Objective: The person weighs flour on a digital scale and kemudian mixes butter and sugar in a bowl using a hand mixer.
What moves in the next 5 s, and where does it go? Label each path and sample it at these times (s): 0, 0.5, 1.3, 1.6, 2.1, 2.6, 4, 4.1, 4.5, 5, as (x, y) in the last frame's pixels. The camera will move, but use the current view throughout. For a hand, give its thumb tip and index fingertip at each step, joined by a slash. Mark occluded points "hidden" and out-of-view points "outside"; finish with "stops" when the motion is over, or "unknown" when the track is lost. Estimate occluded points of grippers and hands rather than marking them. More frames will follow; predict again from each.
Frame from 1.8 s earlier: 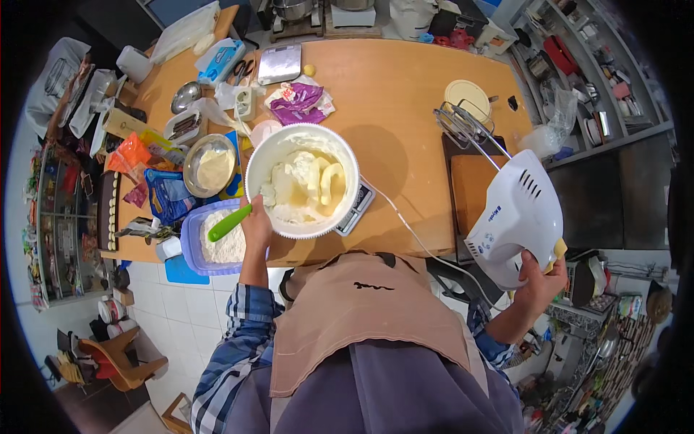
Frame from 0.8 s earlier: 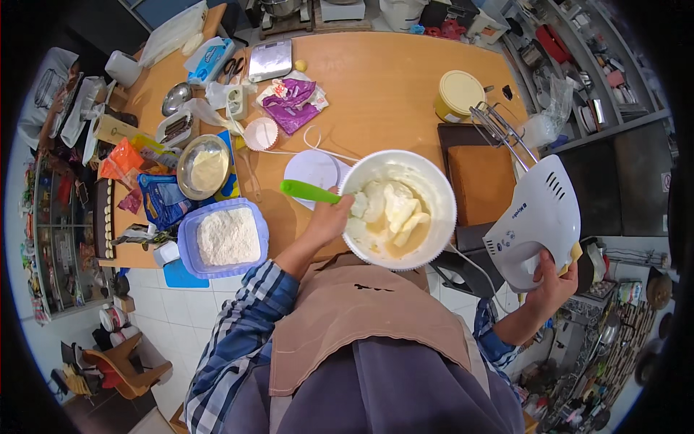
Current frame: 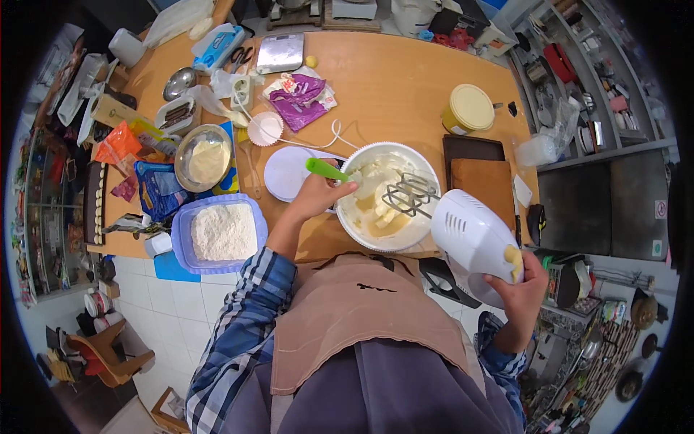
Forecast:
white hand mixer: (475, 241) (459, 231) (470, 228) (470, 229) (477, 224) (483, 167) (444, 154) stops
white digital scale with round platform: (299, 176) (310, 178) (259, 163) (201, 159) (224, 172) (256, 197) (279, 201) (275, 201) (285, 204) (269, 222)
left hand: (350, 182)/(335, 172) (310, 175)/(285, 193) (241, 156)/(230, 154) (180, 147)/(179, 147) (196, 158)/(196, 156) (230, 187)/(220, 182) (256, 192)/(245, 188) (252, 193)/(242, 189) (249, 190)/(266, 187) (222, 214)/(205, 205)
right hand: (483, 278)/(504, 254) (470, 264)/(489, 240) (479, 258)/(496, 237) (478, 258)/(496, 237) (484, 259)/(501, 238) (490, 189)/(498, 178) (434, 181)/(439, 169) (433, 182)/(440, 169) (409, 213)/(408, 192) (314, 232)/(308, 227)

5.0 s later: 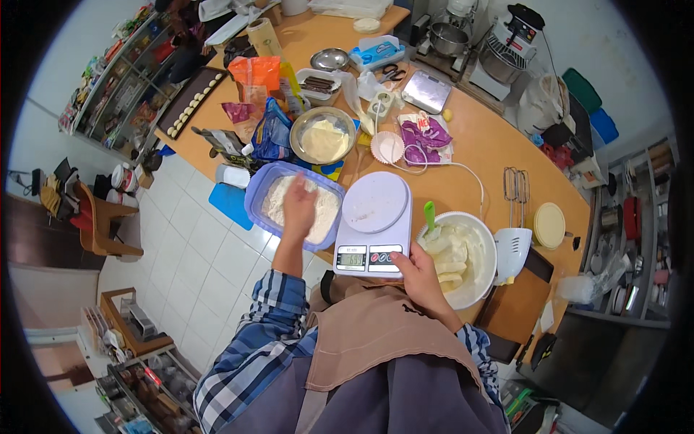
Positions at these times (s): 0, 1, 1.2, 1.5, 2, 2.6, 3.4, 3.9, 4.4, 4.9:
white digital scale with round platform: (374, 224) (377, 238) (367, 219) (371, 201) (326, 208) (303, 199) (303, 199) (303, 199) (303, 199) hidden
purple flour container: (291, 205) (299, 204) (292, 205) (280, 216) (257, 216) (259, 210) (251, 197) (246, 188) (239, 186) (223, 183)
steel bowl of yellow powder: (323, 136) (323, 136) (323, 136) (323, 136) (323, 136) (323, 136) (325, 134) (340, 134) (333, 141) (313, 188)
flat blue and yellow box: (330, 167) (330, 167) (330, 167) (330, 167) (330, 167) (330, 167) (319, 172) (342, 178) (332, 187) (316, 237)
left hand: (314, 190)/(303, 173) (282, 224)/(282, 224) (278, 229)/(277, 225) (255, 239)/(256, 233) (236, 243)/(237, 235) (242, 240)/(240, 236) (236, 233)/(236, 226) (234, 226)/(233, 220) (227, 223)/(227, 218) (215, 221)/(217, 215)
right hand: (392, 254)/(387, 248) (382, 266)/(379, 257) (374, 252)/(371, 243) (377, 238)/(377, 232) (341, 237)/(339, 232) (331, 223)/(339, 223) (339, 171)/(342, 167) (350, 171)/(359, 158) (349, 183)/(356, 167) (334, 225)/(334, 210)

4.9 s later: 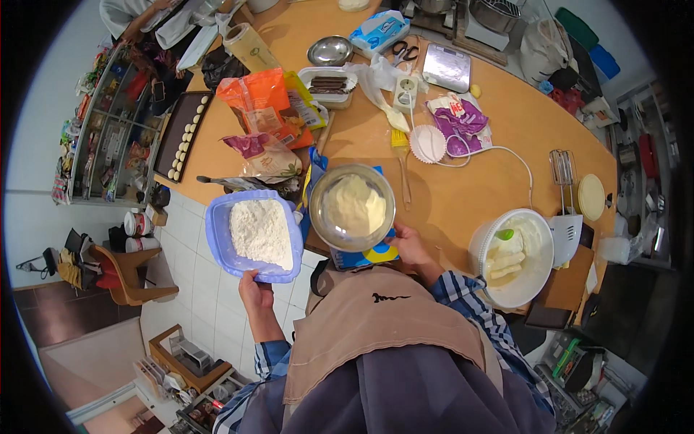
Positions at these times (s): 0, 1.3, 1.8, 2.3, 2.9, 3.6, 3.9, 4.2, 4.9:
purple flour container: (255, 235) (250, 233) (253, 233) (252, 235) (254, 233) (258, 243) (259, 249) (261, 252) (269, 254)
steel bowl of yellow powder: (352, 207) (351, 223) (351, 223) (351, 223) (346, 218) (340, 201) (341, 189) (350, 162) (350, 155)
flat blue and yellow box: (365, 253) (359, 185) (359, 185) (359, 185) (357, 180) (349, 242) (343, 230) (346, 205) (363, 187)
blue condensed milk pouch: (312, 182) (308, 178) (354, 103) stops
left hand: (255, 269)/(254, 261) (251, 268)/(250, 258) (252, 268)/(251, 260) (250, 269)/(249, 262) (252, 269)/(251, 262) (256, 277)/(253, 269) (257, 282)/(254, 274) (259, 286)/(255, 280) (260, 286)/(256, 282)
right hand: (382, 237)/(378, 221) (321, 154)/(313, 148) (376, 105)/(385, 89) (390, 218)/(386, 221) (377, 251)/(373, 244) (362, 240)/(364, 237) (362, 229)/(362, 224) (364, 204)/(367, 202) (374, 197)/(384, 191)

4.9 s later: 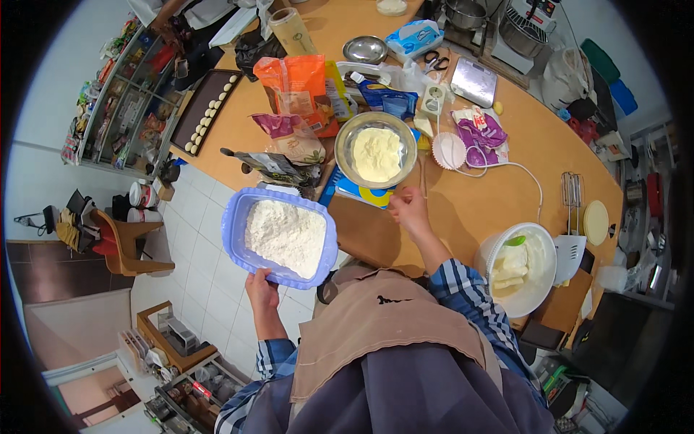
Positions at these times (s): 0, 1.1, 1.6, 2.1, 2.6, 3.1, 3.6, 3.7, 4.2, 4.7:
white hand mixer: (569, 257) (569, 257) (569, 257) (555, 244) (572, 237) (590, 319) (578, 318) (573, 317) (547, 308) (539, 303)
purple flour container: (280, 237) (343, 245) (355, 228) (375, 240) stops
left hand: (266, 268)/(261, 263) (319, 272)/(320, 264) (338, 253)/(334, 252) (429, 250)/(423, 244) (506, 222)/(499, 217) (506, 225)/(499, 222) (504, 232)/(488, 219) (503, 232)/(486, 221) (510, 222)/(500, 218) (510, 222)/(501, 219)
right hand: (391, 195)/(400, 191) (412, 198)/(431, 185) (583, 294)/(595, 278) (543, 279)/(553, 262) (571, 263)/(580, 253) (591, 343)/(605, 325) (574, 346)/(591, 325) (570, 344)/(588, 322) (548, 328)/(569, 293) (543, 317)/(560, 287)

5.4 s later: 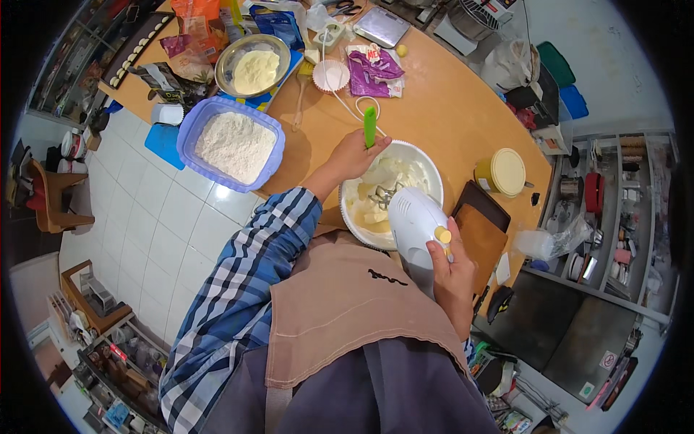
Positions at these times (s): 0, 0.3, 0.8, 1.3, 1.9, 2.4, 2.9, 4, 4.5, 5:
white hand mixer: (420, 234) (420, 234) (418, 235) (420, 240) (422, 237) (424, 231) (420, 222) (436, 229) (432, 249) (411, 238)
right hand: (433, 243)/(449, 222) (433, 240)/(448, 219) (435, 237)/(447, 219) (436, 241)/(450, 223) (432, 242)/(452, 219) (434, 257)/(453, 223) (430, 238)/(447, 219) (447, 231)/(465, 207) (443, 254)/(460, 227) (419, 258)/(438, 226)

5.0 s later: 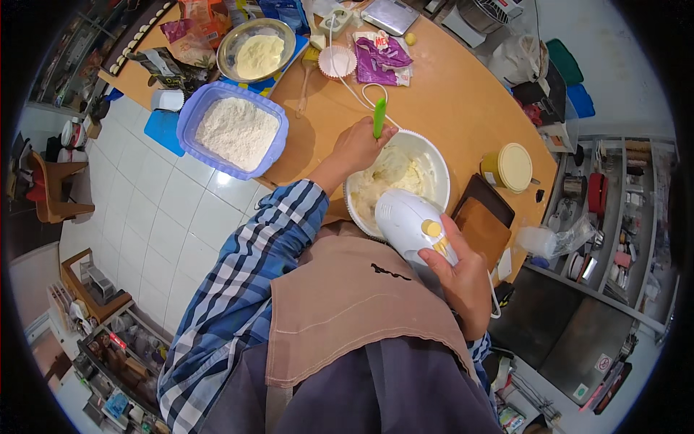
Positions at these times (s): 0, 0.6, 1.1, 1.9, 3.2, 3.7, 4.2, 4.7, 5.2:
white hand mixer: (416, 231) (418, 205) (436, 221) (443, 233) (415, 204) (408, 209) (411, 227) (416, 230) (424, 197)
right hand: (424, 253)/(444, 220) (427, 214)/(450, 187) (447, 224)/(469, 201) (454, 233)/(475, 213) (424, 209)/(445, 183) (416, 217)/(437, 185) (419, 239)/(438, 205) (429, 241)/(444, 209) (445, 189)/(452, 175)

